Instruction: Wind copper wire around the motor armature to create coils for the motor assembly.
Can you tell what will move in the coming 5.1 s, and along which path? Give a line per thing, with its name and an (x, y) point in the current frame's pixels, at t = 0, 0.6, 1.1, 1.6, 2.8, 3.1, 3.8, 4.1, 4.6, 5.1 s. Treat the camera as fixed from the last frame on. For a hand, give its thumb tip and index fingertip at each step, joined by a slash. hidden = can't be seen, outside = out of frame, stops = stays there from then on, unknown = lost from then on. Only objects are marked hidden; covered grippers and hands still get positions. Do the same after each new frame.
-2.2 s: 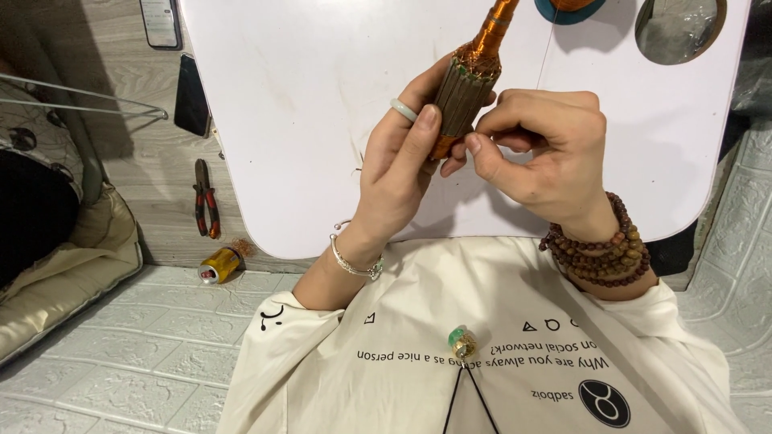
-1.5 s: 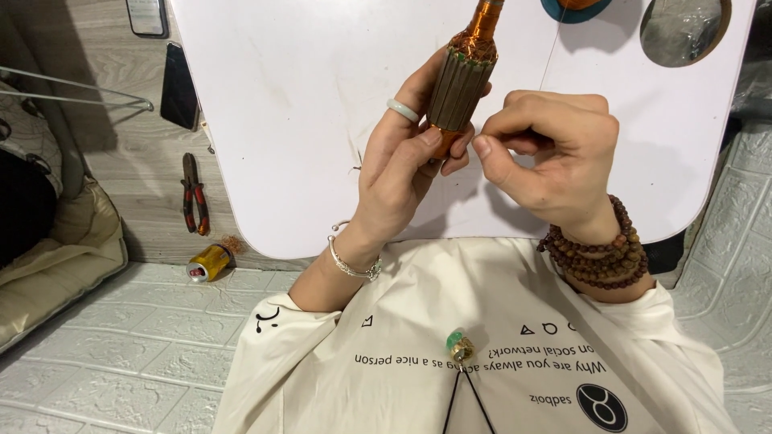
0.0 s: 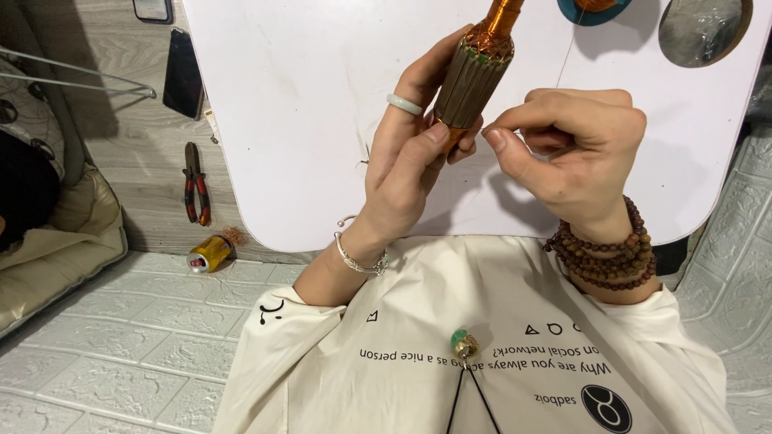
left hand: (447, 124)/(462, 40) (436, 133)/(458, 44) (437, 121)/(459, 44) (439, 120)/(464, 44) (447, 106)/(473, 41) (450, 124)/(476, 37) (440, 125)/(472, 44) (449, 128)/(474, 45) (459, 144)/(477, 61) (445, 94)/(482, 54)
right hand: (489, 121)/(494, 135) (484, 124)/(493, 138) (488, 124)/(497, 137) (489, 122)/(498, 135) (484, 119)/(499, 137) (489, 119)/(501, 135) (482, 123)/(493, 138) (483, 121)/(492, 137) (470, 129)/(479, 144) (467, 127)/(478, 142)

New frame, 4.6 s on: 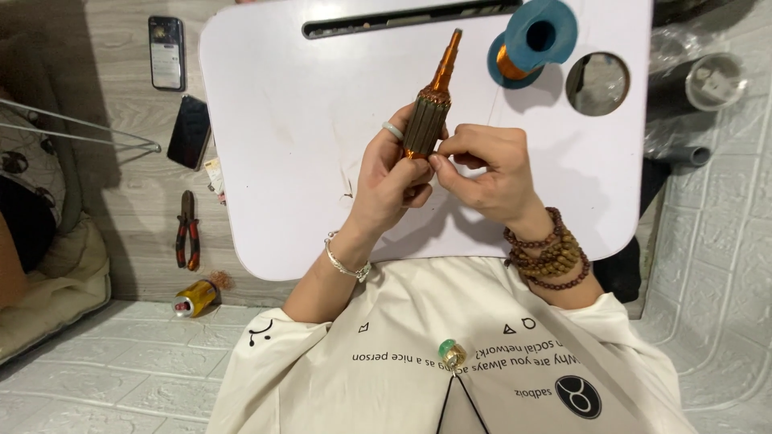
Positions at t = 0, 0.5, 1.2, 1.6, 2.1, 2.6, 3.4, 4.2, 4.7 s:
motor armature with copper windings: (427, 121) (430, 113) (424, 126) (420, 127) (421, 130) (429, 141) (424, 144) stops
thin copper wire strand: (434, 153) (433, 152) (435, 159) (438, 162) (441, 161) (440, 164) (437, 166) stops
left hand: (424, 167)/(433, 106) (411, 128)/(437, 102) (401, 138)/(411, 95) (403, 139)/(405, 94) (403, 140)/(406, 99) (408, 156)/(421, 119) (416, 172)/(421, 125) (417, 174)/(426, 132) (418, 177)/(429, 134)
right hand: (431, 152)/(438, 164) (428, 151)/(438, 162) (429, 160)/(436, 171) (439, 157)/(446, 168) (443, 155)/(451, 168) (442, 156)/(448, 168) (436, 161)/(438, 166) (437, 166)/(440, 176) (437, 167)/(441, 177)

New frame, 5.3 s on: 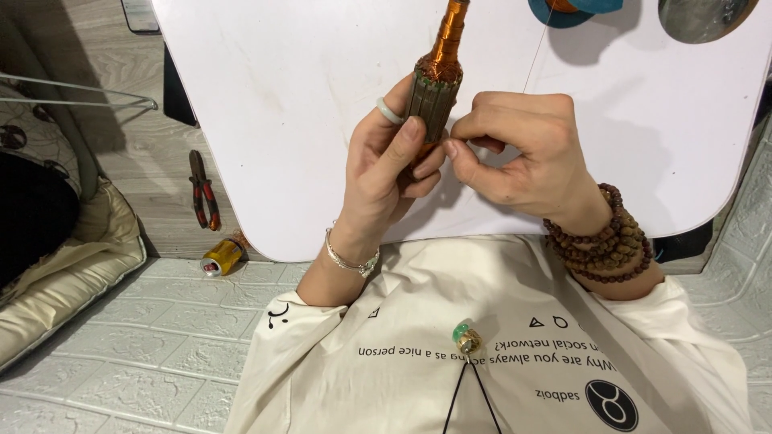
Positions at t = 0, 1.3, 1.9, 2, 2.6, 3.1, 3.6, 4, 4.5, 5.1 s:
motor armature with copper windings: (432, 102) (432, 101) (429, 105) (429, 105) (430, 107) (425, 97) (445, 101) (466, 133) (427, 128) (436, 147)
thin copper wire strand: (449, 139) (451, 137) (449, 141) (448, 140) (450, 143) (456, 135) (472, 119) (496, 81) (512, 84) hidden
left hand: (416, 124)/(433, 68) (422, 144)/(429, 63) (418, 151)/(424, 69) (419, 148)/(426, 68) (411, 149)/(427, 71) (411, 141)/(422, 63) (431, 147)/(431, 62) (444, 174)/(451, 98) (400, 166)/(412, 83) (415, 178)/(436, 110)
right hand: (448, 132)/(455, 148) (450, 131)/(461, 148) (451, 134)/(461, 149) (451, 133)/(461, 148) (451, 135)/(461, 150) (457, 128)/(464, 141) (477, 107)/(481, 118) (497, 52)/(508, 57) (507, 73)/(529, 85) (437, 152)/(428, 87)

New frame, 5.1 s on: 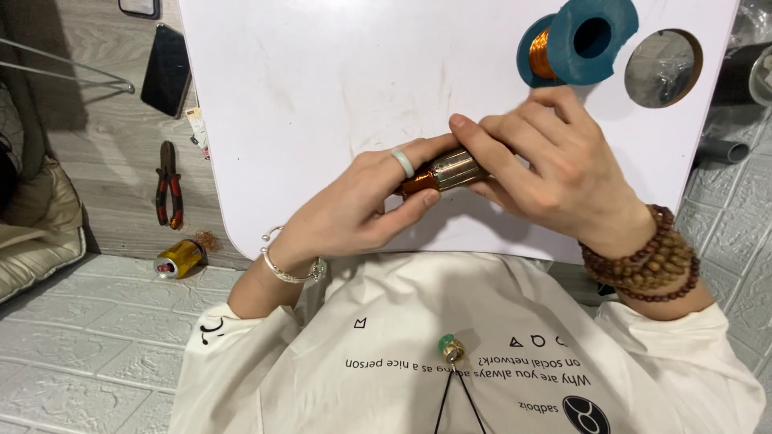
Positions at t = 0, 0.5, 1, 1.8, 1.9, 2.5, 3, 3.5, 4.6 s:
motor armature with copper windings: (458, 169) (475, 162) (480, 167) (533, 165) (528, 163) (493, 201) (487, 184) (481, 188) (445, 169)
thin copper wire strand: hidden hidden (528, 130) (501, 136) (504, 135) (473, 159) (474, 114) (474, 114) hidden
left hand: (437, 193)/(463, 137) (453, 187)/(458, 141) (481, 191)/(492, 122) (486, 145)/(500, 130) (490, 157)/(509, 123) (469, 152)/(475, 154) (462, 199)/(431, 167) (450, 212)/(439, 175) (409, 196)/(404, 145)
right hand: (458, 173)/(458, 117) (479, 162)/(465, 164) (482, 184)/(496, 150) (555, 188)/(562, 126) (550, 189)/(544, 125) (492, 222)/(478, 171) (469, 199)/(463, 163) (472, 203)/(454, 180) (537, 206)/(525, 202)

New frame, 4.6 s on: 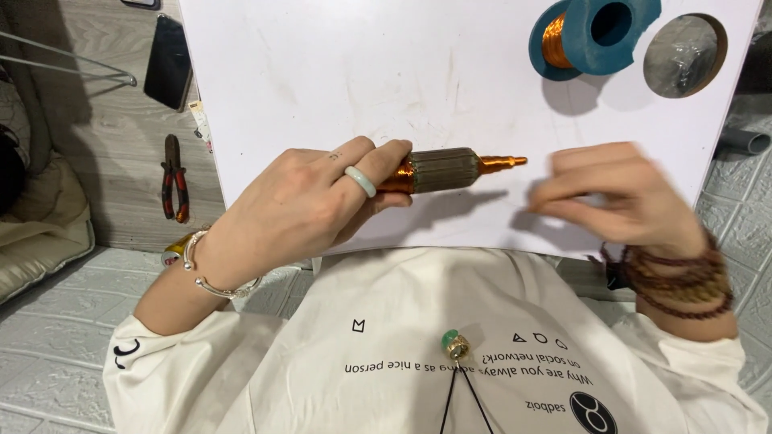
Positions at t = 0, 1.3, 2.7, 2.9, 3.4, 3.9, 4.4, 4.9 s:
motor armature with copper windings: (442, 170) (420, 185) (447, 135) (424, 106) (394, 59) (452, 163) (393, 104) (424, 106)
thin copper wire strand: hidden (500, 145) (513, 63) (499, 86) (461, 144) (527, 99) (561, 134) (527, 113)
left hand: (404, 199)/(399, 146) (372, 223)/(374, 154) (405, 149)/(415, 121) (382, 128)/(391, 96) (348, 82)/(368, 60) (408, 177)/(425, 137) (345, 123)/(361, 83) (381, 132)/(389, 91)
right hand: (539, 207)/(527, 203) (570, 140)/(565, 142) (606, 15)/(597, 27) (557, 137)/(535, 153) (500, 196)/(499, 188) outside (640, 146)/(637, 148) (427, 120)/(450, 62)

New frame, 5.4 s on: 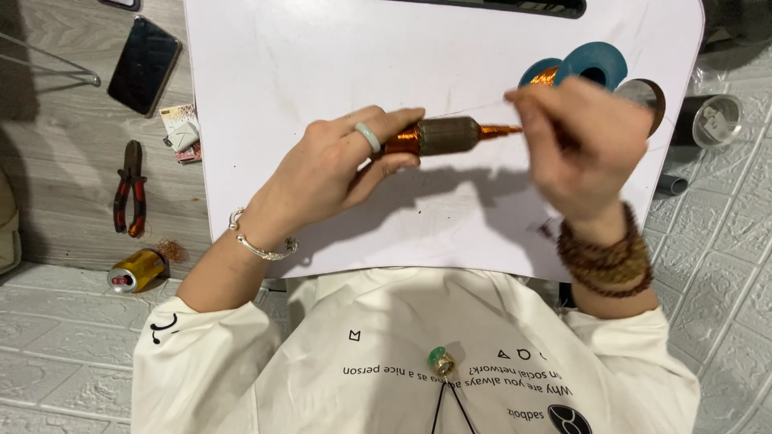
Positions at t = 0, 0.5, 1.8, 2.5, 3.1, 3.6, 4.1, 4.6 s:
motor armature with copper windings: (446, 135) (415, 104) (398, 122) (449, 144) (439, 147) (459, 201) (420, 135) (441, 151)
thin copper wire strand: (476, 106) hidden (460, 192) (454, 202) (448, 211) (488, 138) (484, 111) (480, 81)
left hand: (411, 161)/(418, 112) (376, 130)/(379, 81) (349, 135)/(365, 95) (412, 174)/(421, 124) (396, 164)/(407, 124) (409, 217)/(428, 170) (383, 160)/(386, 117) (407, 179)/(412, 133)
right hand: (524, 98)/(509, 105) (502, 239)/(491, 229) (520, 228)/(519, 228) (498, 126)/(493, 133) (459, 235)/(450, 241) (545, 122)/(561, 97) (547, 230)/(537, 213) (492, 208)/(531, 163)

